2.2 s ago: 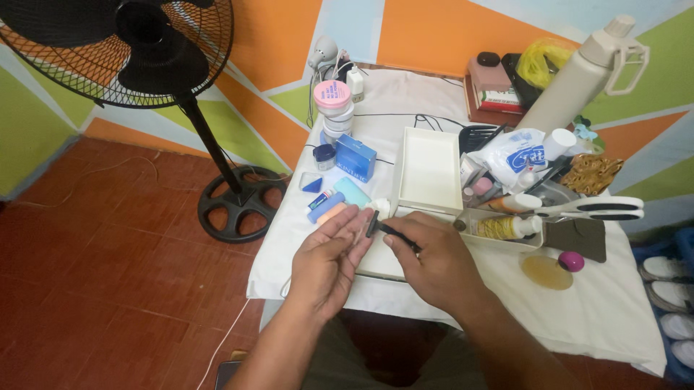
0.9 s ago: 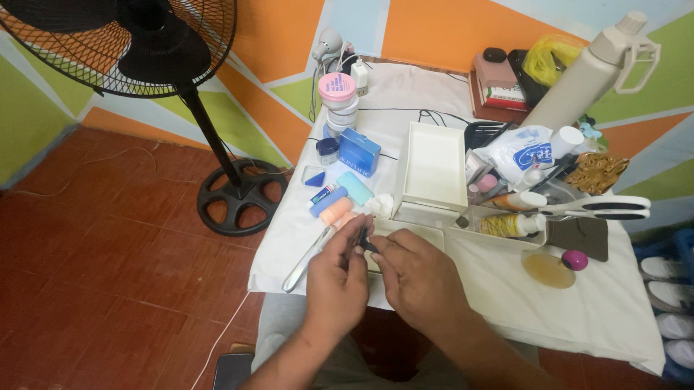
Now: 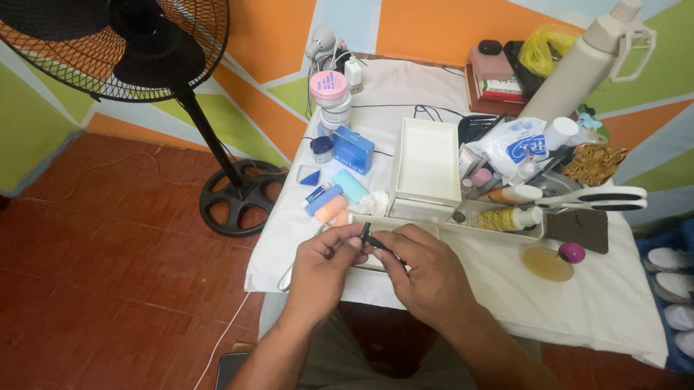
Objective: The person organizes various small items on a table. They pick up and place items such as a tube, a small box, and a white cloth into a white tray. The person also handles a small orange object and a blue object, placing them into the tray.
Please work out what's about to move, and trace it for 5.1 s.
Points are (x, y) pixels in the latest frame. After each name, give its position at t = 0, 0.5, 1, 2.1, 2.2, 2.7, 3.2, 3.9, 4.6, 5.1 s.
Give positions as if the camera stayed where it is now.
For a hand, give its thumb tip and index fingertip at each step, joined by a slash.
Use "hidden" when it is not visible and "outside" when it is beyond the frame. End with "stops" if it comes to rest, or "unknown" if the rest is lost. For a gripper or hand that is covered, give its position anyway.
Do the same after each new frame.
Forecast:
black disposable razor: (381, 246) (305, 220) (292, 227) stops
crumpled white wipe: (374, 203) (374, 203) (374, 203) (405, 243) (400, 247) (371, 266) (382, 249) (371, 259) (378, 237) hidden
white plastic drawer tray: (393, 245) (393, 245) (393, 245) (391, 253) (387, 253) (384, 258) (376, 261) (384, 256) (371, 249) (366, 244)
left hand: (357, 242)/(366, 229) (281, 194)/(292, 187) (288, 202)/(286, 199) (363, 290)/(364, 217) (364, 290)/(368, 217) stops
right hand: (380, 254)/(375, 234) (394, 255)/(395, 236) (365, 237)/(359, 215) (419, 252)/(417, 254) (407, 251)/(398, 246) (435, 275)/(383, 267) (421, 267)/(395, 251) (398, 270)/(381, 263) (381, 247)/(396, 251) (376, 242)/(373, 237)

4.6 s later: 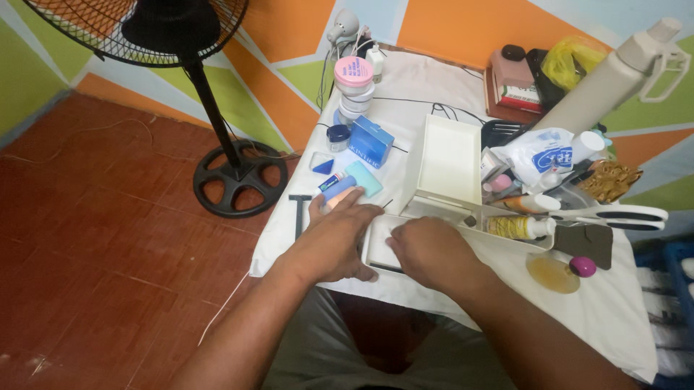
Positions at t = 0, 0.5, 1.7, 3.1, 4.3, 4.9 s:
crumpled white wipe: (389, 232) hidden hidden (474, 264) (441, 235) (461, 211)
white plastic drawer tray: (397, 244) (392, 242) (409, 243) (432, 241) stops
black makeup pencil: hidden hidden hidden hidden (424, 219) (437, 238)
left hand: (370, 284)/(380, 212) (368, 283)/(381, 211) (370, 285)/(382, 206) (392, 292)/(406, 283) (423, 246)/(426, 228) (429, 258)/(438, 233)
right hand: (388, 242)/(403, 248) (384, 237)/(381, 232) (378, 231)/(383, 237) (472, 268)/(468, 260) (449, 250)/(453, 243) (463, 221)/(474, 221)

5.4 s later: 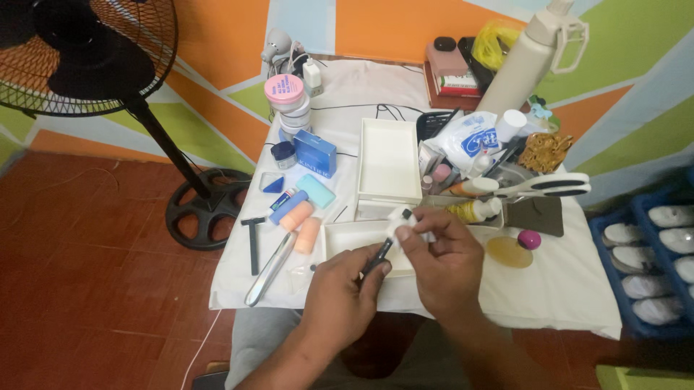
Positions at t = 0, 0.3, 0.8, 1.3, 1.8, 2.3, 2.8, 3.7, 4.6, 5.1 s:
crumpled white wipe: (403, 223) (395, 234) (388, 253) (369, 281) (368, 288) (386, 273) (395, 259) hidden hidden (358, 268)
white plastic drawer tray: (367, 247) (367, 247) (367, 247) (367, 247) (367, 247) (367, 247) (367, 247) (361, 259) (356, 257) (366, 253)
black makeup pencil: (384, 248) (385, 252) (391, 253) (363, 261) (309, 235) (283, 217) (289, 213) (277, 238) stops
left hand: (386, 267)/(383, 251) (382, 277)/(392, 282) (383, 269)/(382, 270) (357, 242)/(366, 250) (293, 215)/(311, 218) (285, 224)/(276, 212) (288, 223)/(274, 210) (349, 296)/(333, 221) (347, 298)/(338, 215) (347, 294)/(342, 224)
right hand: (404, 237)/(413, 232) (405, 241)/(408, 233) (395, 260)/(398, 257) (375, 282)/(377, 280) (377, 282)/(377, 279) (392, 267)/(392, 264) (402, 257)/(399, 255) (346, 252)/(338, 244) (372, 251)/(374, 250) (357, 284)/(353, 280)

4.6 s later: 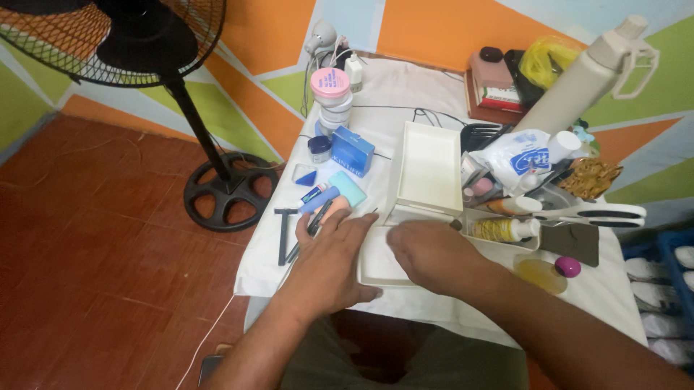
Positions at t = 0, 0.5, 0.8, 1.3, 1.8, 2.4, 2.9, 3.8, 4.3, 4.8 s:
crumpled white wipe: hidden (386, 270) (395, 245) hidden hidden hidden hidden hidden hidden hidden
white plastic drawer tray: (398, 259) (409, 257) (410, 264) (418, 258) (464, 280) (493, 294) (467, 300) (432, 348) (427, 386) outside
left hand: (375, 299)/(374, 213) (374, 295)/(378, 223) (375, 297)/(381, 227) (368, 290)/(386, 220) (369, 277)/(442, 234) (381, 268)/(457, 240) (381, 266)/(455, 247) (403, 288)/(464, 281) (383, 324)/(452, 310) (389, 331)/(452, 325)
right hand: (401, 254)/(404, 253) (383, 286)/(379, 281) (400, 270)/(395, 263) (440, 264)/(438, 263) (435, 252)/(426, 237) (439, 261)/(428, 248) (428, 255)/(426, 238) (418, 286)/(406, 273) (412, 311)/(398, 290) (426, 338)/(417, 324)

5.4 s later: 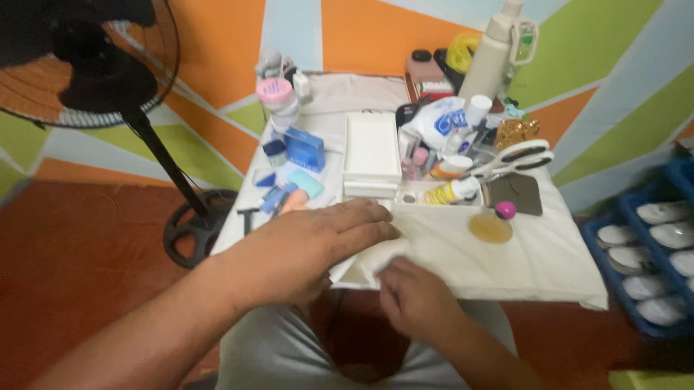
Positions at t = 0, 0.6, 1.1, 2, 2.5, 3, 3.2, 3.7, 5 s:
crumpled white wipe: (382, 258) hidden hidden hidden (373, 261) (400, 247) (404, 236) (409, 218) (453, 246)
white plastic drawer tray: (358, 265) (344, 252) (350, 258) (348, 257) (345, 247) (335, 225) (345, 233) (356, 247) (371, 280)
left hand: (332, 268)/(392, 237) (319, 274)/(380, 219) (325, 272)/(385, 224) (337, 285)/(379, 242) (327, 281)/(363, 241) (329, 250)/(314, 212) (342, 254)/(317, 230) (326, 258)/(354, 261) (315, 267)/(370, 260)
right hand: (384, 292)/(382, 283) (356, 250)/(353, 237) (367, 249)/(364, 241) (390, 244)/(384, 240) (384, 268)/(378, 262) (408, 259)/(412, 245) (401, 250)/(410, 255) (405, 228)/(417, 247) (454, 243)/(445, 237)

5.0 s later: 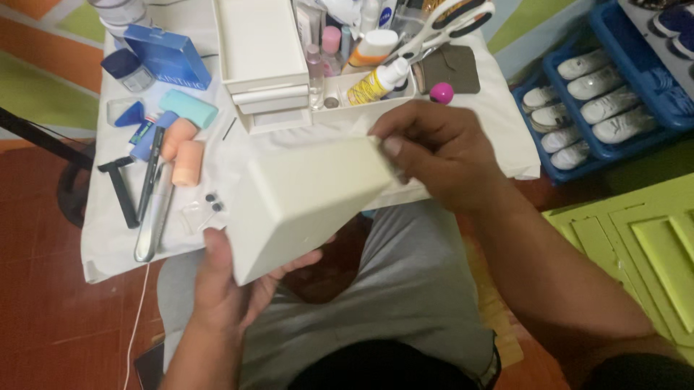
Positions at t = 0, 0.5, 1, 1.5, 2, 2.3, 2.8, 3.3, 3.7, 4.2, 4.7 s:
crumpled white wipe: (386, 152) (348, 178) (311, 204) (381, 142) (358, 149) (355, 147) (356, 145) (356, 147) (360, 151) hidden hidden
white plastic drawer tray: (307, 204) (276, 162) (256, 152) (288, 171) (308, 169) (310, 175) (310, 175) (310, 175) (310, 175) (313, 171) (315, 178)
small peach-colored tube: (188, 163) (188, 163) (188, 163) (188, 163) (188, 163) (188, 163) (188, 156) (264, 165) (321, 185) (320, 243) (323, 240)
left hand: (202, 233)/(289, 193) (248, 236)/(269, 209) (254, 212)/(263, 177) (281, 221)/(278, 210) (334, 270)/(333, 220) (207, 197)/(188, 173) (184, 169)/(183, 117) (245, 200)/(259, 128) (305, 187)/(318, 164) (313, 276)/(313, 217) (319, 264)/(306, 216)
right hand: (386, 148)/(375, 142) (349, 178)/(340, 173) (314, 217)/(310, 201) (386, 153)/(390, 145) (368, 159)/(366, 154) (368, 159)/(364, 155) (369, 162)/(365, 156) (370, 163)/(365, 157) (370, 166)/(367, 161) (339, 135)/(335, 129) (319, 168)/(320, 161)

